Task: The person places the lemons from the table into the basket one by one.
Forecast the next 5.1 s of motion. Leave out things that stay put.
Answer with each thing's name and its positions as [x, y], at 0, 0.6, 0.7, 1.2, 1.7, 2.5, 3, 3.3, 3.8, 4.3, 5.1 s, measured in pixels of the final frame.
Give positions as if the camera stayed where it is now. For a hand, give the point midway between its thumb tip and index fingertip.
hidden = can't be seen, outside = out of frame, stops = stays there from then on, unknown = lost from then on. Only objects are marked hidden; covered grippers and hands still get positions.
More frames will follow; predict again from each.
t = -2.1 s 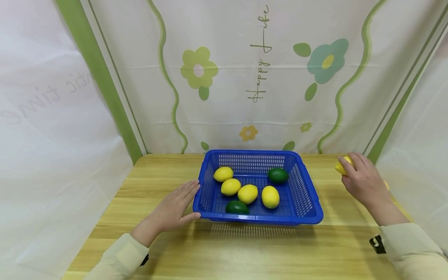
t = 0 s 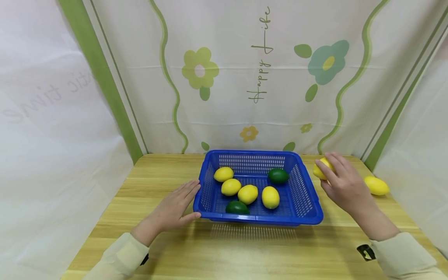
yellow lemon: [323, 169] [310, 170] [307, 171] [298, 172] [292, 174] [287, 180] [285, 183] [286, 184] [286, 184] [286, 184] [276, 190]
right hand: [323, 170] [307, 173] [304, 173] [295, 174] [290, 176] [284, 184] [283, 187] [283, 187] [283, 187] [282, 187] [285, 183]

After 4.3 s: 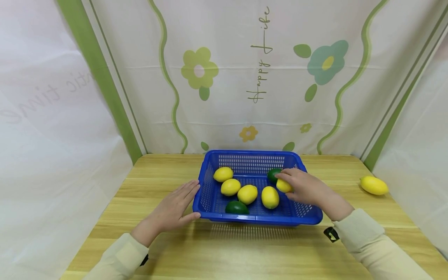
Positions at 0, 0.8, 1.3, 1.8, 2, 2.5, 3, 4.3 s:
yellow lemon: [286, 184] [276, 190] stops
right hand: [282, 187] [285, 183] [288, 181] [301, 176] [308, 175] [327, 175] [345, 174] [375, 176]

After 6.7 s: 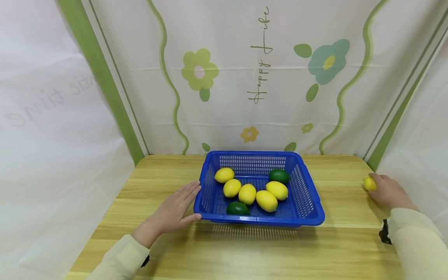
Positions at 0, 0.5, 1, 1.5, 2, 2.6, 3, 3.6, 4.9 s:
yellow lemon: [372, 184] [373, 184] [373, 184] [373, 182] [372, 175] [371, 169] [368, 166] [364, 164] [337, 166]
right hand: [375, 185] [375, 185] [374, 185] [373, 183] [375, 177] [372, 171] [371, 168] [366, 168] [338, 171]

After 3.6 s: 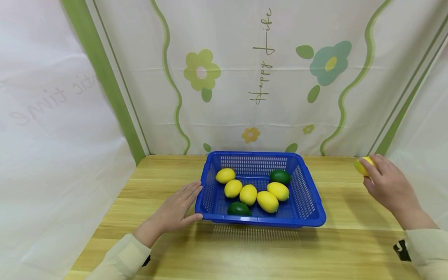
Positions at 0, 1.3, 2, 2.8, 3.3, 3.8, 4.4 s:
yellow lemon: [365, 166] [338, 167] [321, 172] [306, 181] [298, 185] [294, 188] [293, 192]
right hand: [367, 169] [339, 172] [323, 179] [306, 187] [297, 191] [293, 192] [292, 195]

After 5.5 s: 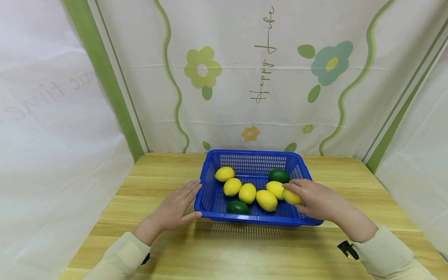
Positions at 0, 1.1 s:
yellow lemon: [293, 195] [288, 207]

